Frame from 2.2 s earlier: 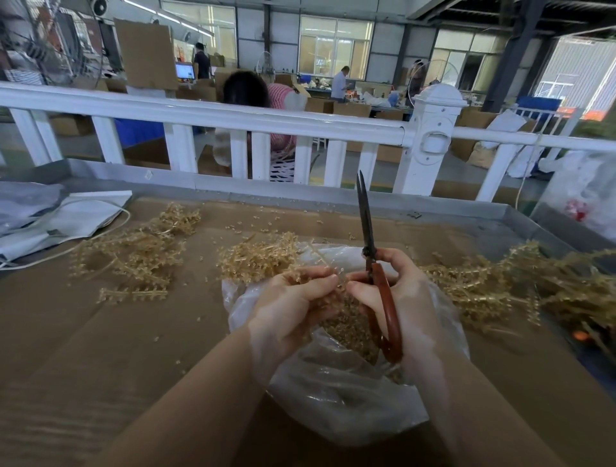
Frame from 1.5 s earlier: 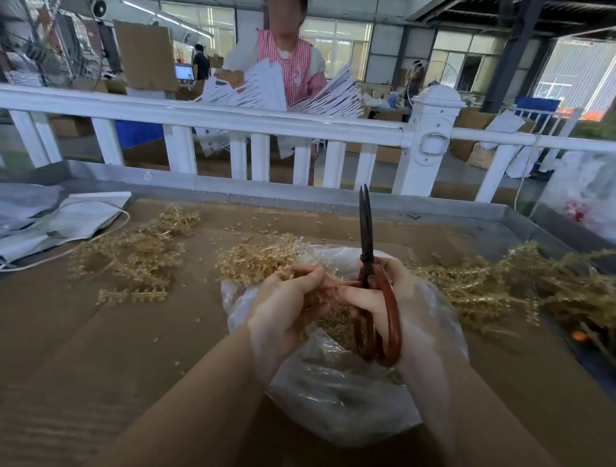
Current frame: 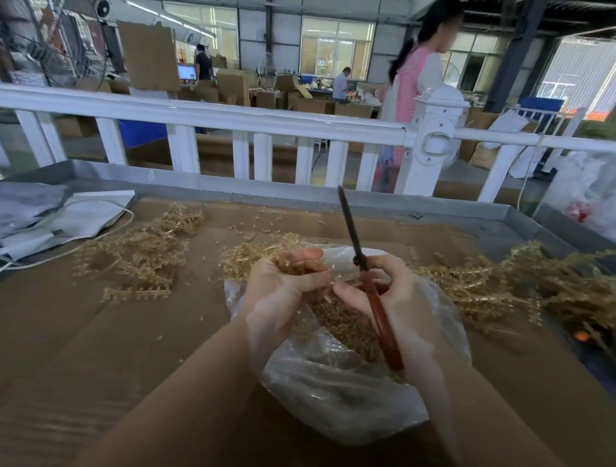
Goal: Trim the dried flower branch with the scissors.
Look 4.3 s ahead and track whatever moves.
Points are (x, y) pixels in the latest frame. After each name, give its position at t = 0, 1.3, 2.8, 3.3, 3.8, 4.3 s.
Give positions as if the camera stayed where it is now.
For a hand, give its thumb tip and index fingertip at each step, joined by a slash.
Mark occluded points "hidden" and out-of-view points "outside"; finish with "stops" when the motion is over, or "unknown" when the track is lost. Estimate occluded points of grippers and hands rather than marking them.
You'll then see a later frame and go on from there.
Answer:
red-handled scissors: (365, 274) (350, 310) (353, 317) (356, 320) stops
golden dried flower branch: (306, 271) (280, 264) (288, 270) (301, 274) (310, 285) (315, 296)
left hand: (332, 282)/(325, 259) (321, 282)/(312, 263) (314, 287)/(302, 264) (321, 293)/(313, 268) (322, 283)/(317, 268) (320, 287)/(318, 285)
right hand: (330, 283)/(353, 261) (312, 320)/(346, 308) (321, 318)/(350, 312) (325, 316)/(356, 316) (327, 317)/(359, 321) (326, 320)/(357, 321)

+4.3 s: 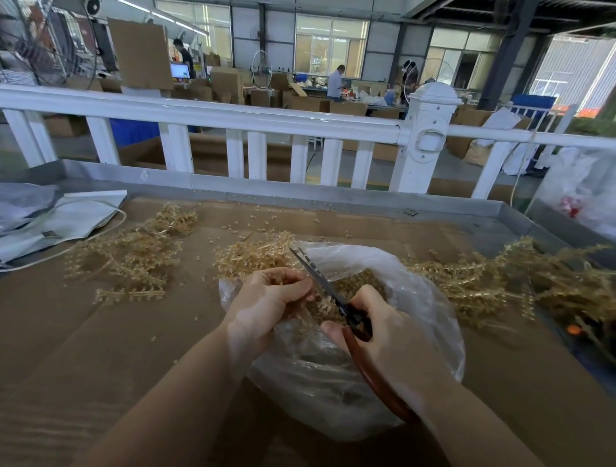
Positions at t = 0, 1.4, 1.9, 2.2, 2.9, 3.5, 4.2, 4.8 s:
red-handled scissors: (349, 320) (356, 322) (365, 281) (388, 269) (378, 273) (351, 310) (344, 317) (344, 318)
golden dried flower branch: (309, 295) (310, 306) (327, 290) (333, 289) (324, 281) (276, 235) stops
left hand: (314, 285)/(313, 283) (323, 299)/(321, 293) (336, 298)/(323, 281) (330, 323)/(319, 288) (327, 310)/(315, 286) (279, 248)/(266, 238) (279, 253)/(267, 244) (280, 254)/(271, 248)
right hand: (320, 319)/(352, 319) (325, 313)/(353, 320) (336, 301)/(350, 272) (357, 278)/(373, 260) (348, 284)/(367, 267) (321, 308)/(346, 311) (310, 327)/(340, 319) (314, 333)/(343, 324)

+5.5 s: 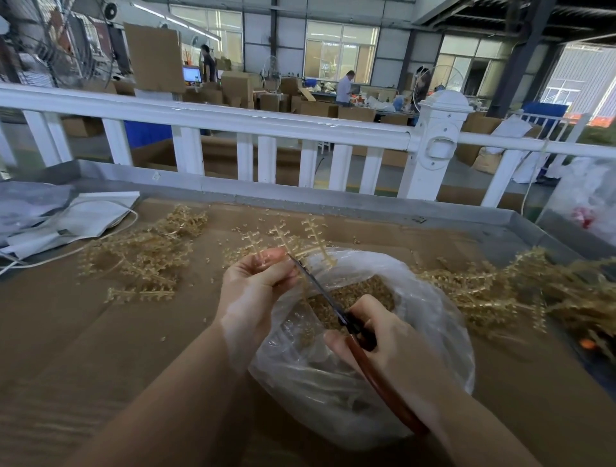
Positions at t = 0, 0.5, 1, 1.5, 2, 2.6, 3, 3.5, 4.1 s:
red-handled scissors: (350, 331) (351, 327) (351, 328) (351, 328) (352, 329) (370, 336) (379, 302) (367, 305) (363, 337)
golden dried flower branch: (290, 246) (306, 261) (309, 262) (317, 270) (319, 272) (306, 268) (317, 281) (304, 273) (294, 264)
left hand: (293, 264)/(282, 259) (307, 276)/(301, 268) (307, 279)/(301, 271) (313, 292)/(307, 281) (315, 296)/(310, 284) (302, 286)/(295, 278) (312, 295)/(305, 285) (302, 289)/(296, 278) (295, 283)/(286, 274)
right hand: (322, 329)/(349, 330) (321, 323)/(350, 328) (322, 325)/(352, 328) (322, 324)/(354, 327) (322, 322)/(356, 328) (352, 337)/(364, 333) (363, 317)/(367, 306) (344, 305)/(353, 302) (353, 335)/(360, 335)

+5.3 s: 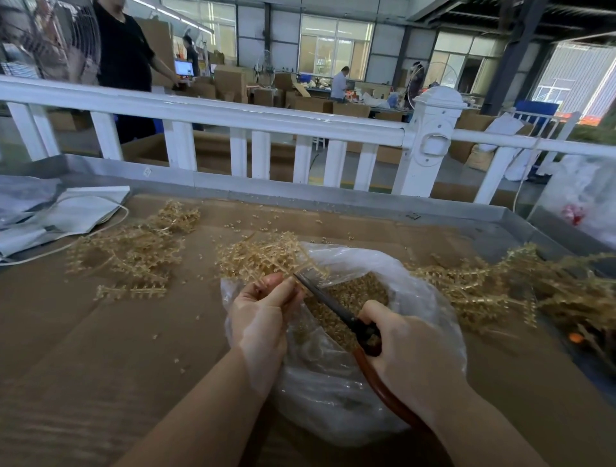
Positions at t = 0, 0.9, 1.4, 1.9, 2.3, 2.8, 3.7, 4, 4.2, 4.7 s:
right hand: (354, 337)/(361, 334) (355, 344)/(360, 339) (355, 362)/(365, 345) (348, 361)/(362, 348) (354, 363)/(366, 345) (339, 350)/(355, 343) (337, 346)/(359, 338) stops

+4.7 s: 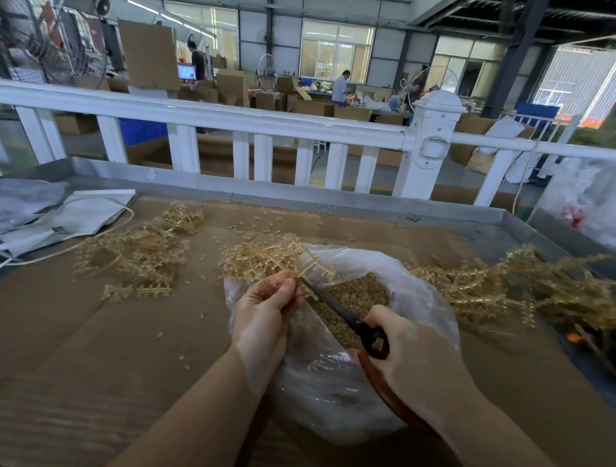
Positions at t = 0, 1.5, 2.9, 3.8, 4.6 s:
red-handled scissors: (365, 338) (362, 336) (346, 330) (337, 325) (345, 328)
golden dried flower branch: (296, 267) (300, 269) (297, 279) (304, 279) (296, 281)
right hand: (341, 344)/(360, 335) (334, 337)/(360, 337) (315, 331)/(346, 328) (306, 320)/(334, 317) (311, 330)/(339, 321)

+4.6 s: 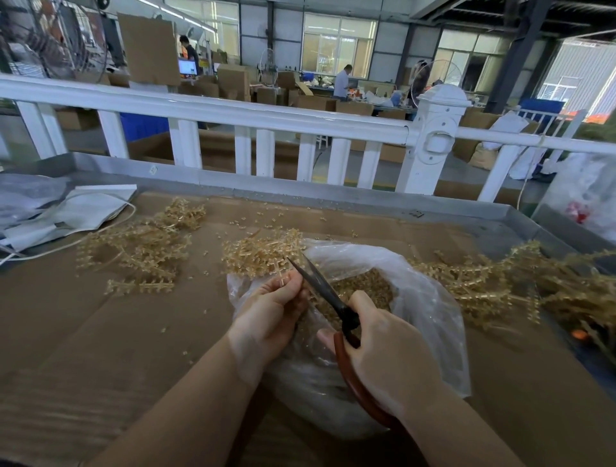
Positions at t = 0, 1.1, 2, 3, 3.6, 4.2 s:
red-handled scissors: (349, 324) (353, 324) (345, 321) (358, 318) (364, 320) (366, 322)
golden dried flower branch: (299, 277) (301, 275) (319, 282) (314, 286) (315, 286) (308, 290)
left hand: (302, 280)/(307, 276) (308, 282)/(309, 279) (314, 285)/(314, 285) (304, 295)/(314, 278) (305, 288)/(310, 276) (321, 309)/(321, 273)
right hand: (316, 326)/(343, 317) (321, 323)/(348, 319) (314, 315)/(344, 321) (330, 314)/(353, 310) (332, 324)/(354, 310) (336, 326)/(357, 312)

